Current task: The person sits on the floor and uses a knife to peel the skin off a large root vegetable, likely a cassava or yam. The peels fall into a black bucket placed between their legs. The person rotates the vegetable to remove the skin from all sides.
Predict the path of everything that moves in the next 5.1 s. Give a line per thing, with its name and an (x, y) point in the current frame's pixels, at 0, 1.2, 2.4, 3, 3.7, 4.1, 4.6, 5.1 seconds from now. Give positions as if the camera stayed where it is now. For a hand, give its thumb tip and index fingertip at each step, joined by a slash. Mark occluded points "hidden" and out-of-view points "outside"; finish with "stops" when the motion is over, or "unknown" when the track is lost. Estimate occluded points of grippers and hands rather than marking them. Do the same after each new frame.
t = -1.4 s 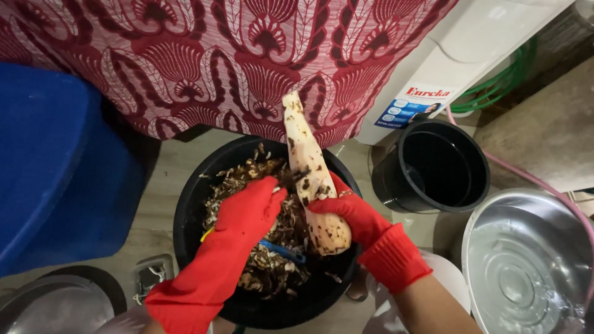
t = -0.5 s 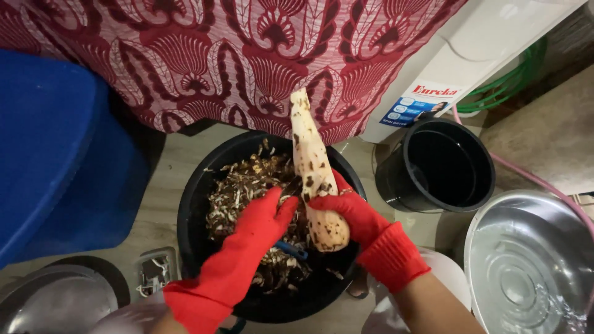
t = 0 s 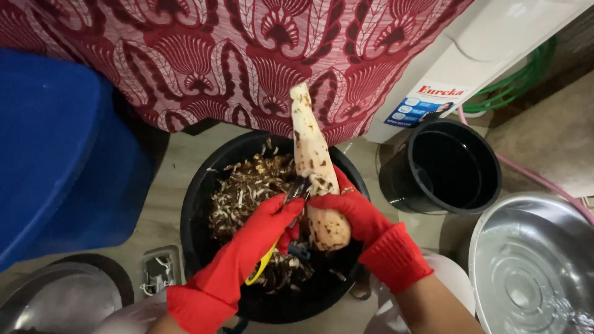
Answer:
large peeled cassava root: (316, 170) (325, 161) (334, 156) (327, 159) (338, 153) (339, 151) (344, 151) (357, 155)
small knife with yellow handle: (283, 212) (289, 201) (312, 210) (303, 211) (310, 206) (309, 209) (304, 214) (316, 235)
left hand: (299, 203)/(301, 216) (299, 207)/(283, 200) (296, 231)/(306, 201) (306, 216)/(302, 195) (303, 221)/(297, 205) (296, 229)/(298, 212) (308, 217)/(310, 199) (329, 242)/(327, 205)
right hand: (310, 202)/(309, 162) (346, 174)/(307, 185) (350, 159)/(315, 173) (339, 164)/(307, 172) (361, 162)/(319, 175) (345, 168)/(338, 151) (356, 164)/(324, 169) (366, 153)/(334, 162)

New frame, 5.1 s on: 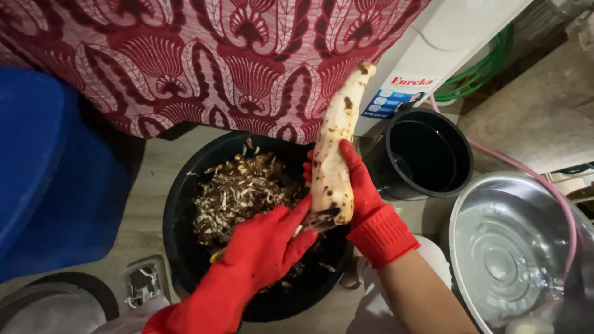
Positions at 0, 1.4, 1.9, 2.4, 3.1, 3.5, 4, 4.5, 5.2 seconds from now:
large peeled cassava root: (334, 147) (360, 135) (373, 130) (360, 136) (355, 131) (350, 133) (334, 137) (326, 144) (309, 172)
small knife with yellow handle: (299, 228) (306, 221) (307, 197) (297, 216) (301, 209) (300, 208) (291, 214) (297, 215) (285, 201)
left hand: (312, 233)/(308, 197) (316, 228)/(307, 187) (318, 201)/(302, 173) (305, 224)/(305, 186) (305, 222)/(299, 190) (307, 217)/(303, 184) (295, 221)/(299, 189) (303, 221)/(298, 186) (291, 209)/(287, 173)
right hand: (342, 144)/(312, 155) (363, 138)/(337, 139) (375, 144)/(356, 145) (367, 136)/(338, 140) (355, 136)/(354, 133) (351, 135)/(349, 136) (335, 140)/(327, 139) (329, 145)/(312, 150) (319, 155)/(288, 164)

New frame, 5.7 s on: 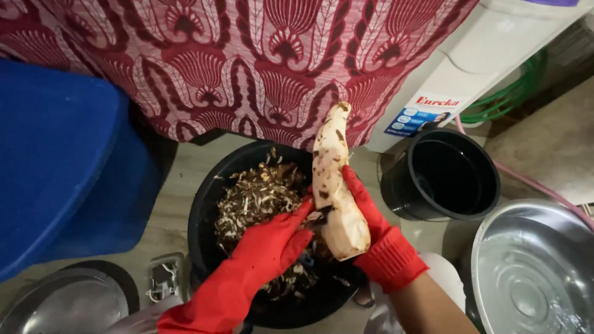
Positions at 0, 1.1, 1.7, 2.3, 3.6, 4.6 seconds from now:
large peeled cassava root: (333, 183) (326, 195) (327, 196) (324, 202) (329, 269) (323, 277)
small knife with yellow handle: (305, 221) (310, 215) (306, 227) (294, 196) (290, 240) (294, 257)
left hand: (309, 233)/(310, 200) (319, 226)/(314, 184) (311, 237)/(310, 188) (300, 203)/(298, 171) (298, 262)/(293, 236) (304, 269)/(291, 229)
right hand: (345, 171)/(310, 179) (333, 177)/(296, 185) (333, 178)/(302, 193) (341, 184)/(301, 189) (332, 262)/(310, 261) (312, 290)/(302, 248)

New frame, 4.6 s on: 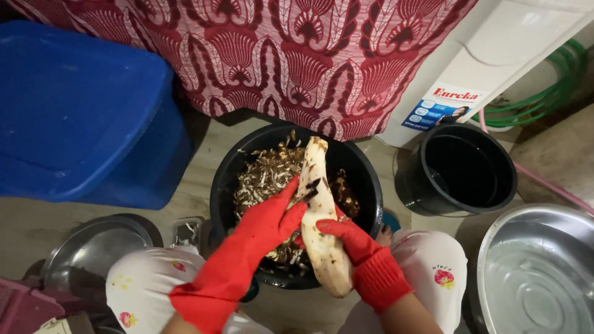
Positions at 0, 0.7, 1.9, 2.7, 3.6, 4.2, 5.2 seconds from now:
large peeled cassava root: (320, 218) (311, 226) (298, 232) (302, 235) (326, 224) (328, 225) (334, 227)
small knife with yellow handle: (297, 200) (286, 184) (267, 179) (264, 181) (292, 171) (284, 158) (281, 195)
left hand: (304, 207)/(297, 179) (298, 192)/(286, 154) (274, 188)/(277, 163) (276, 190)/(284, 164) (303, 169)/(299, 143) (292, 157)/(300, 144) (286, 166)/(295, 156)
right hand: (308, 224)/(305, 196) (298, 246)/(296, 195) (296, 257)/(285, 210) (311, 265)/(285, 239) (340, 229)/(301, 235) (350, 232)/(300, 228) (361, 255)/(304, 256)

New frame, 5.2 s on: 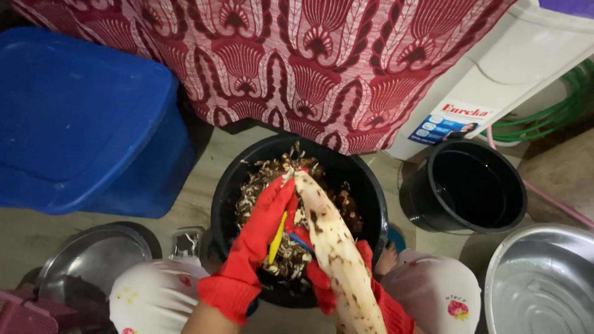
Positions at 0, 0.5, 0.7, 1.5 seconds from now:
large peeled cassava root: (337, 254) (351, 253) stops
small knife with yellow handle: (282, 218) (307, 238) (310, 233) (318, 216)
left hand: (289, 188)/(298, 177) (315, 242)/(313, 199) (316, 237)/(319, 197) (321, 224)/(321, 190)
right hand: (365, 287)/(304, 283) (370, 227)/(324, 251) (364, 221)/(321, 242) (367, 220)/(326, 238)

